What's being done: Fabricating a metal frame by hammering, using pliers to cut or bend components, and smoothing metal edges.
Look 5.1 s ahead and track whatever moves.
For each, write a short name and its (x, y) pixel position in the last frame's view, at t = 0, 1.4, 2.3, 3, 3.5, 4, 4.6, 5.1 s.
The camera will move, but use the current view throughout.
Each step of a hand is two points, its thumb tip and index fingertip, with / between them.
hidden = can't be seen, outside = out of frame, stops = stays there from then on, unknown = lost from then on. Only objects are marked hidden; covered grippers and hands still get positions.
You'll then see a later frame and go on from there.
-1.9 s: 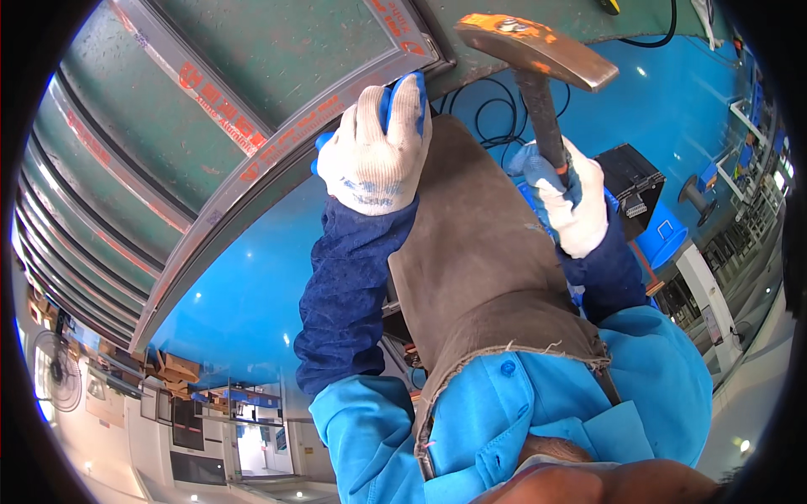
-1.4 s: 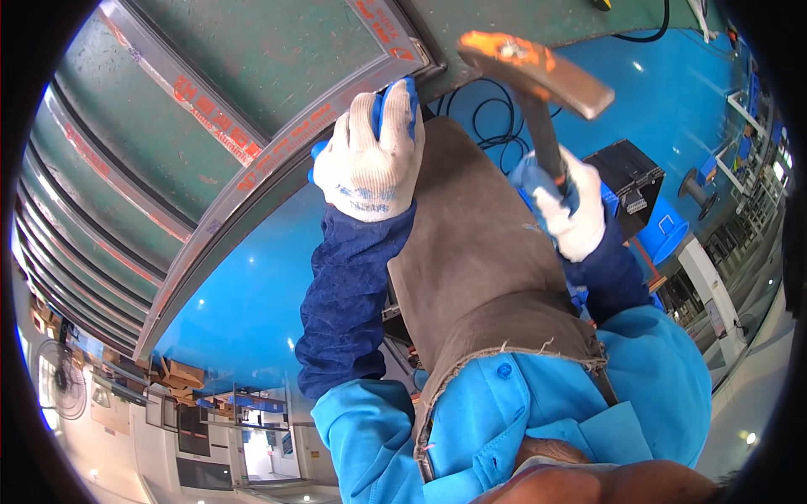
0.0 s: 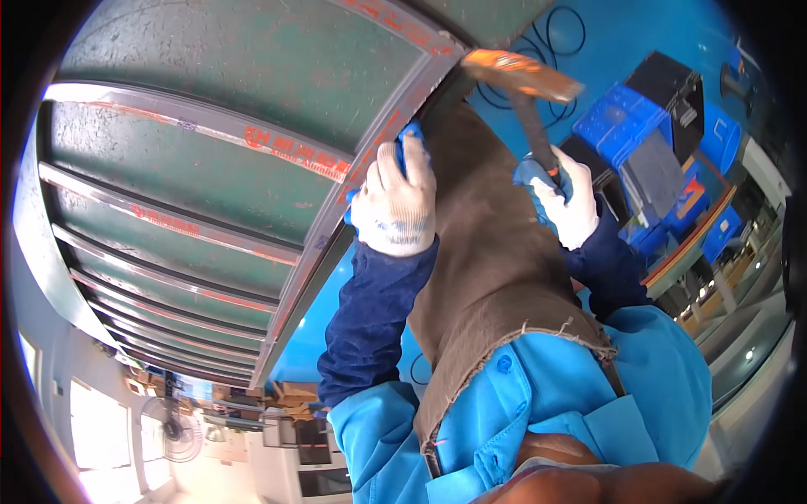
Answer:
orange-headed hammer with dark handle: (525, 106) (467, 122) (449, 122) (444, 140) (443, 158) (450, 149) (463, 178) (438, 172)
long black rubber sealing strip: (426, 111) (344, 215) (356, 218) (316, 259) (313, 256) (315, 252) (298, 313) (300, 302)
left hand: (399, 150)/(400, 135) (335, 236)/(328, 225) (354, 244)/(335, 236) (316, 280)/(318, 280) (314, 274)/(319, 278) (315, 270)/(317, 278) (307, 320)/(293, 321) (295, 315)/(293, 311)
right hand: (524, 183)/(517, 167) (472, 189)/(470, 173) (455, 191)/(455, 180) (467, 214)/(465, 197) (462, 218)/(457, 202) (452, 216)/(444, 196) (441, 235)/(445, 211) (434, 235)/(440, 217)

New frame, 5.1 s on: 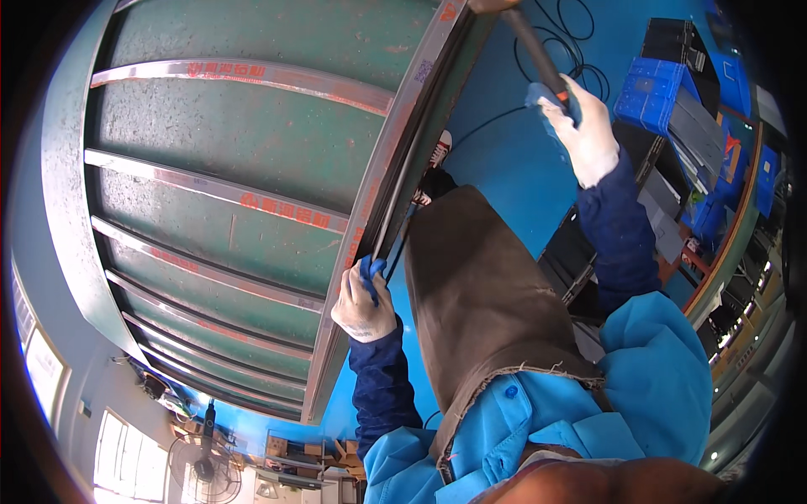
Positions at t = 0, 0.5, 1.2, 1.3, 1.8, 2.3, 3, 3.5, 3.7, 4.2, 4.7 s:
orange-headed hammer with dark handle: (525, 35) (503, 58) (506, 99) (484, 101) (495, 86) (480, 99) (498, 123) (478, 129) (464, 131) (456, 157) (460, 154)
long black rubber sealing strip: (377, 249) (378, 250) (372, 254) (373, 253) (360, 307) (357, 293) (366, 296) (362, 290) (363, 289) (360, 289) (402, 290)
left hand: (368, 270)/(367, 263) (369, 269)/(374, 267) (369, 273)/(371, 268) (376, 274)/(375, 268) (369, 324)/(354, 320) (357, 317)/(352, 310) (359, 316)/(354, 306) (357, 310)/(358, 304) (361, 310)/(359, 304) (359, 307)/(355, 301) (401, 316)/(395, 312)
right hand: (540, 112)/(540, 93) (522, 131)/(524, 115) (517, 164)/(528, 144) (512, 164)/(519, 144) (530, 164)/(525, 140) (525, 169)/(520, 149) (510, 195)/(513, 177) (505, 195)/(509, 177) (496, 202)/(499, 186) (503, 218)/(493, 202) (492, 216)/(491, 196)

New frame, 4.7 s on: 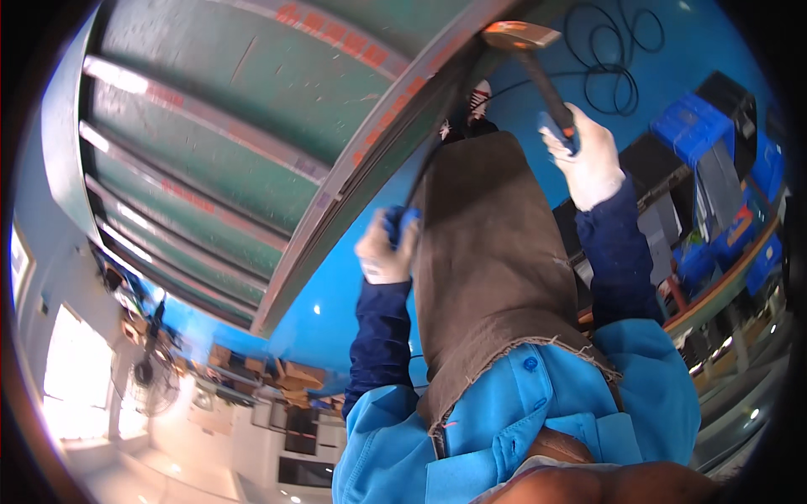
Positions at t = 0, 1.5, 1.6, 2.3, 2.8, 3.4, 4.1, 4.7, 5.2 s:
orange-headed hammer with dark handle: (533, 69) (564, 68) (563, 67) (559, 76) (547, 72) (545, 71) (558, 118) (540, 122) (508, 113)
long black rubber sealing strip: (412, 195) (271, 263) (287, 261) (368, 217) (357, 201) (364, 201) (363, 203) (362, 202) (368, 195)
left hand: (403, 224)/(397, 219) (278, 331)/(324, 294) (285, 329)/(334, 293) (362, 239)/(347, 224) (354, 225)/(355, 220) (353, 217)/(361, 223) (358, 216)/(360, 220) (358, 215)/(360, 220) (370, 216)/(360, 217)
right hand: (546, 143)/(550, 123) (559, 136)/(563, 118) (557, 135)/(561, 115) (578, 152)/(581, 103) (562, 143)/(560, 115) (548, 143)/(550, 122) (531, 164)/(534, 146) (524, 174)/(531, 153) (511, 179)/(518, 164)

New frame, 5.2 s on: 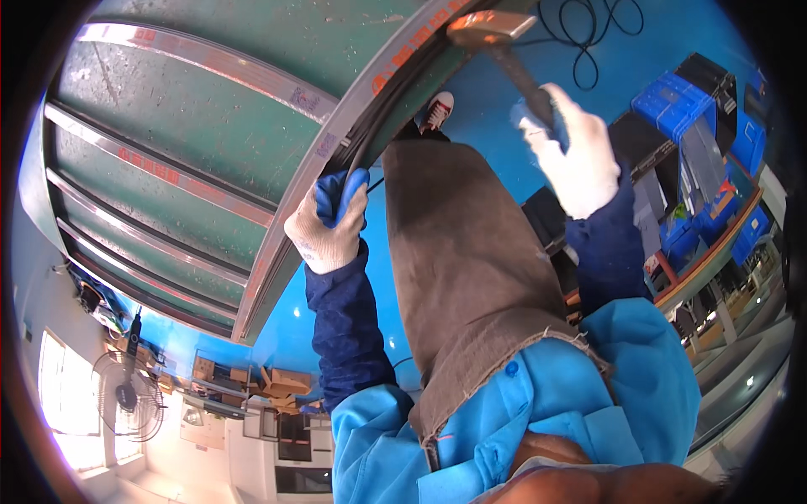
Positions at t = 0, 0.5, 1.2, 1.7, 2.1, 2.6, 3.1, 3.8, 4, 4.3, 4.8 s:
orange-headed hammer with dark handle: (511, 66) (494, 81) (480, 84) (495, 100) (466, 95) (468, 112) (465, 142) (435, 149) (431, 165) (426, 155) (437, 172)
long black rubber sealing strip: (354, 164) (355, 165) (357, 168) (295, 240) (309, 240) stops
left hand: (358, 187)/(346, 190) (360, 179)/(345, 184) (368, 182)/(347, 184) (301, 265)/(295, 256) (306, 260)/(311, 254) (303, 259)/(315, 256) (302, 263)/(314, 261) (307, 259)/(315, 261) stops
right hand: (518, 135)/(525, 118) (504, 130)/(513, 112) (487, 135)/(494, 126) (484, 157)/(490, 144) (471, 151)/(478, 139) (453, 162)/(464, 150) (444, 204)/(454, 188) (437, 198)/(447, 186) (435, 220)/(446, 207) (431, 211)/(439, 194) (430, 218)/(428, 196)

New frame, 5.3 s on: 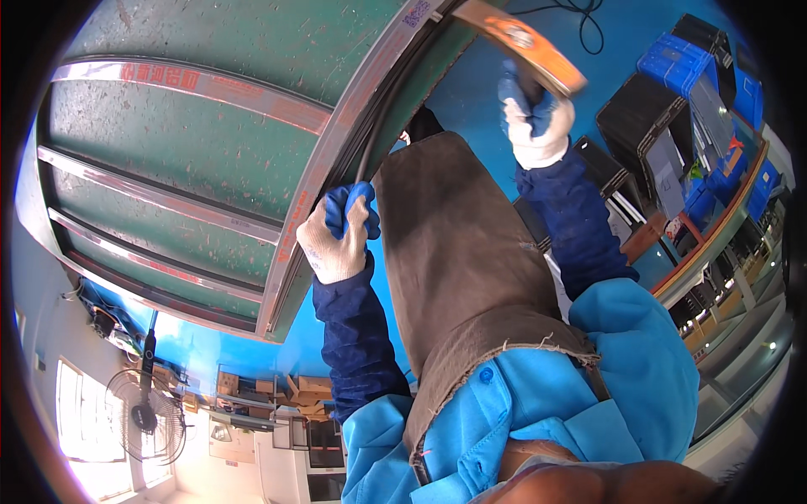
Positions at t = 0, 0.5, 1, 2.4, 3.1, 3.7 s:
orange-headed hammer with dark handle: (525, 69) (506, 76) (483, 85) (541, 88) (502, 56) (511, 105)
long black rubber sealing strip: (361, 175) (360, 177) (357, 176) (358, 178) (355, 184) (336, 230)
left hand: (363, 197)/(365, 205) (361, 199)/(363, 210) (364, 195)/(365, 210) (356, 196)/(364, 207) (354, 199)/(362, 210) (343, 245)/(331, 239)
right hand: (497, 93)/(504, 70) (494, 113)/(503, 76) (488, 120)/(484, 88) (496, 105)/(509, 78) (506, 87)/(516, 55) (530, 151)/(525, 113)

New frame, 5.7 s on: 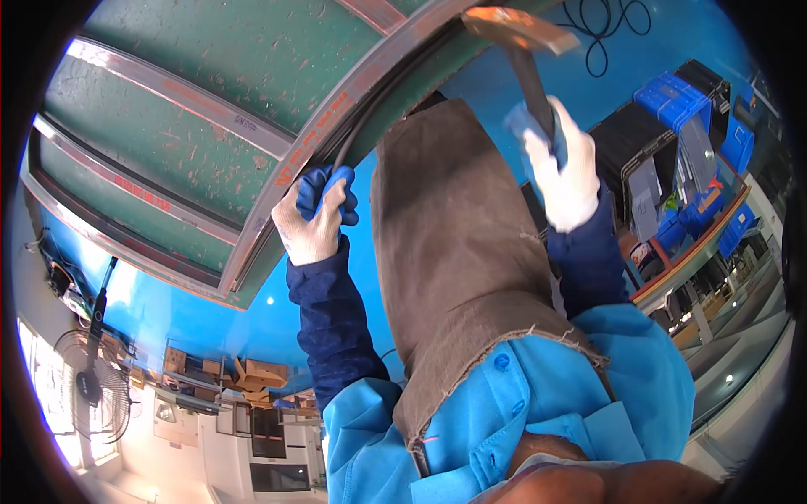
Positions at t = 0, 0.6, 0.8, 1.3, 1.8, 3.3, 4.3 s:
orange-headed hammer with dark handle: (526, 71) (481, 83) (482, 81) (493, 92) (461, 108) (448, 157) (394, 162)
long black rubber sealing strip: (338, 161) (332, 167) (343, 181) (277, 241) (275, 243) (263, 261) (264, 256)
left hand: (342, 183)/(338, 184) (339, 186)/(334, 188) (344, 210)/(336, 204) (272, 262)/(277, 257) (267, 263)/(276, 262) (260, 278)/(264, 276) (260, 274)/(267, 275)
right hand: (507, 138)/(509, 112) (496, 146)/(499, 118) (496, 144)/(498, 120) (470, 162)/(470, 139) (449, 182)/(450, 154) (437, 207)/(445, 183) (412, 227)/(418, 200)

